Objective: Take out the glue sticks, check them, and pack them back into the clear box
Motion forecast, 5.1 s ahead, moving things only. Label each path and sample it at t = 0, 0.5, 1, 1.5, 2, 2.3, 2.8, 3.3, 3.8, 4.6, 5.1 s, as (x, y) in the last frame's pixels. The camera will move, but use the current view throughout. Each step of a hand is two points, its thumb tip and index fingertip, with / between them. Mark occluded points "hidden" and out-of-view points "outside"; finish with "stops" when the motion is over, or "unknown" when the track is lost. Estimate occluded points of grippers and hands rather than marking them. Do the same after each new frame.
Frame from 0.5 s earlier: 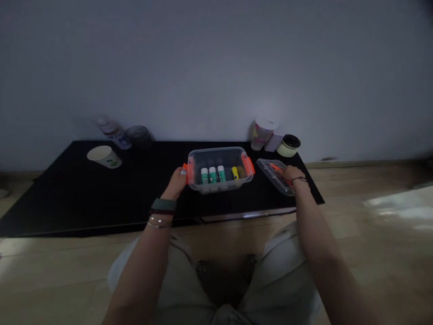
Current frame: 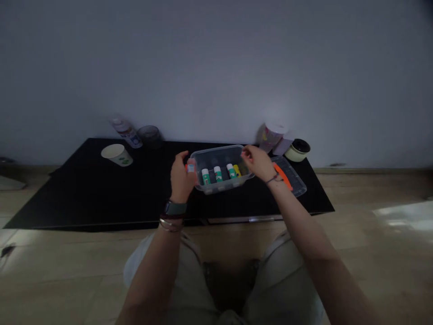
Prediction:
clear plastic box with orange latches: (220, 170) (221, 167) (204, 166) (204, 165) (204, 165) (203, 164) (201, 161) stops
green glue stick: (231, 172) (223, 172) (252, 174) (237, 189) (237, 195) (227, 180) (235, 180) hidden hidden (231, 182) (231, 182)
green glue stick: (218, 174) (200, 169) stops
green glue stick: (206, 177) (193, 173) stops
yellow glue stick: (237, 171) (230, 165) (220, 157) (220, 157) (220, 157) (220, 157) (220, 157) (231, 160) (242, 162) (238, 182) (236, 192)
white glue stick cap: (229, 166) (221, 169) (254, 159) (240, 179) (259, 171) stops
white glue stick cap: (217, 169) (194, 168) stops
white glue stick cap: (205, 172) (191, 167) stops
yellow glue stick cap: (235, 166) (228, 161) (217, 155) (217, 155) (217, 155) (217, 155) (217, 155) (235, 156) (251, 158) (244, 177) (246, 172)
left hand: (193, 164)/(191, 155) (232, 185)/(227, 184) (226, 177)/(228, 165) (242, 182)/(241, 191) (241, 193)/(239, 200) (230, 179)/(229, 176) (232, 184)/(231, 179) (231, 184)/(234, 180) (237, 179)/(237, 171) (239, 182)/(242, 199) (240, 191)/(240, 195)
right hand: (243, 157)/(243, 154) (212, 160)/(218, 160) (248, 155)/(248, 164) (235, 170)/(236, 168) (260, 165)/(259, 169) (254, 175)/(258, 175) (230, 149)/(230, 149) unknown

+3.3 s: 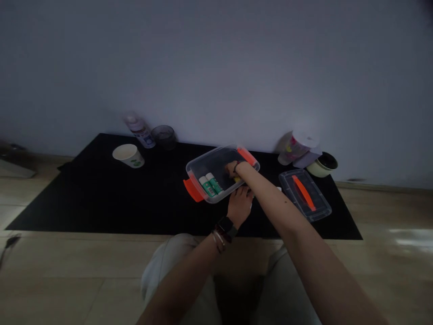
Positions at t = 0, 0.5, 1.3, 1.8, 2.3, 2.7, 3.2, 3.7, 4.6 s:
green glue stick: (214, 183) (214, 183) (214, 183) (214, 183) (214, 183) (214, 183) (214, 183) (230, 189) (258, 198)
yellow glue stick: (264, 179) (274, 182) (272, 209) (257, 211) (261, 199) (262, 185) (275, 186) stops
white glue stick cap: (210, 176) (210, 176) (210, 176) (210, 176) (210, 176) (210, 176) (210, 176) (226, 181) (258, 189)
yellow glue stick cap: (264, 173) (280, 175) (273, 200) (265, 185) (250, 174) stops
left hand: (250, 198)/(253, 194) (259, 195)/(258, 185) (266, 204)/(269, 224) (261, 209)/(258, 211) (263, 215)/(260, 197) (258, 206)/(258, 203) (246, 204)/(250, 199) (240, 196)/(239, 185) (260, 200)/(256, 209)

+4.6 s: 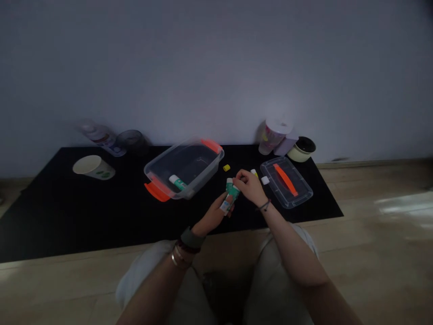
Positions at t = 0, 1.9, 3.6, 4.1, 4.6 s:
green glue stick: (233, 193) hidden (258, 197) stops
green glue stick: (178, 183) (180, 166) (241, 234) (223, 196) (242, 168)
white glue stick cap: (237, 183) (244, 167) stops
white glue stick cap: (173, 179) (174, 159) hidden (241, 196) (242, 196)
left hand: (233, 195)/(234, 204) (221, 190)/(221, 183) (236, 213)/(243, 231) (226, 196)/(226, 200) (232, 202)/(228, 188)
right hand: (233, 180)/(237, 183) (181, 173)/(178, 172) unknown

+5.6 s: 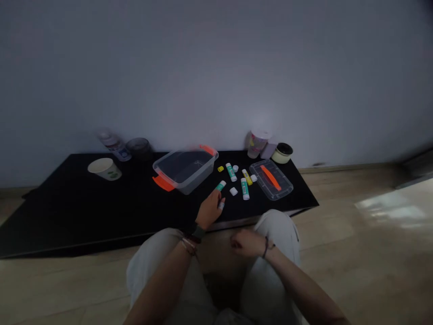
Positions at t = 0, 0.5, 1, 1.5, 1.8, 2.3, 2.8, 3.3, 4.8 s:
green glue stick: (245, 189) (245, 189) (245, 189) (245, 189) (245, 189) (245, 189) (245, 189) (243, 186) (225, 197)
left hand: (224, 201)/(223, 202) (229, 252)/(225, 257) (204, 201)/(202, 241) (195, 179)/(201, 199) (197, 177)/(202, 197) (197, 178)/(203, 199) (215, 177)/(212, 194) (215, 180)/(213, 193) (230, 194)/(229, 194)
right hand: (233, 248)/(233, 250) (237, 247)/(239, 245) (280, 210)/(274, 241) (260, 177)/(257, 197) (260, 174)/(257, 194) (260, 173)/(257, 192) (244, 180)/(249, 182) (241, 191)/(246, 182) (234, 184)/(236, 181)

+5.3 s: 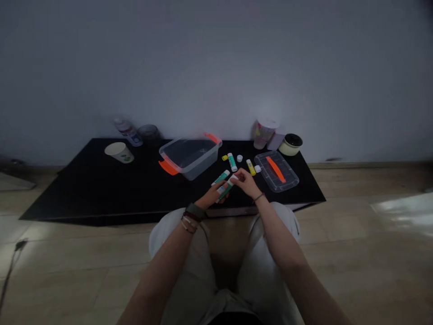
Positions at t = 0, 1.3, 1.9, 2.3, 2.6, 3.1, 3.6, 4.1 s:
green glue stick: (227, 188) (230, 187) (220, 175) (221, 176) (222, 177) (222, 178) (221, 180) (184, 139)
white glue stick cap: (234, 179) hidden (212, 168) (211, 171) (213, 171) (212, 171) (211, 170) (173, 127)
left hand: (230, 183)/(231, 186) (232, 191)/(231, 184) (218, 171)/(217, 172) (211, 169)/(213, 171) (213, 170)/(215, 173) (211, 168)/(212, 170) (215, 171)/(214, 169) (185, 138)/(169, 122)
right hand: (230, 180)/(236, 178) (232, 177)/(233, 183) (218, 184)/(219, 181) (223, 180)/(223, 182) unknown

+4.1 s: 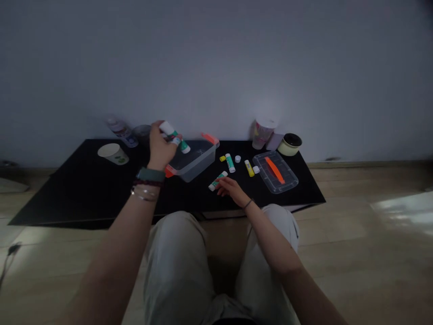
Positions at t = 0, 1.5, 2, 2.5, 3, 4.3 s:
green glue stick: (218, 181) (220, 177) (219, 178) (218, 177) (218, 176) (206, 159)
green glue stick: (178, 140) (181, 173) stops
white glue stick cap: (256, 170) (256, 170) (254, 168) (256, 170) (234, 153) hidden
white glue stick cap: (166, 128) (175, 165) stops
left hand: (179, 139)/(163, 123) (217, 176)/(218, 172) (220, 184)/(217, 178) unknown
right hand: (218, 181)/(215, 182) (223, 181)/(223, 182) (255, 168)/(256, 163) (255, 171)/(257, 167) unknown

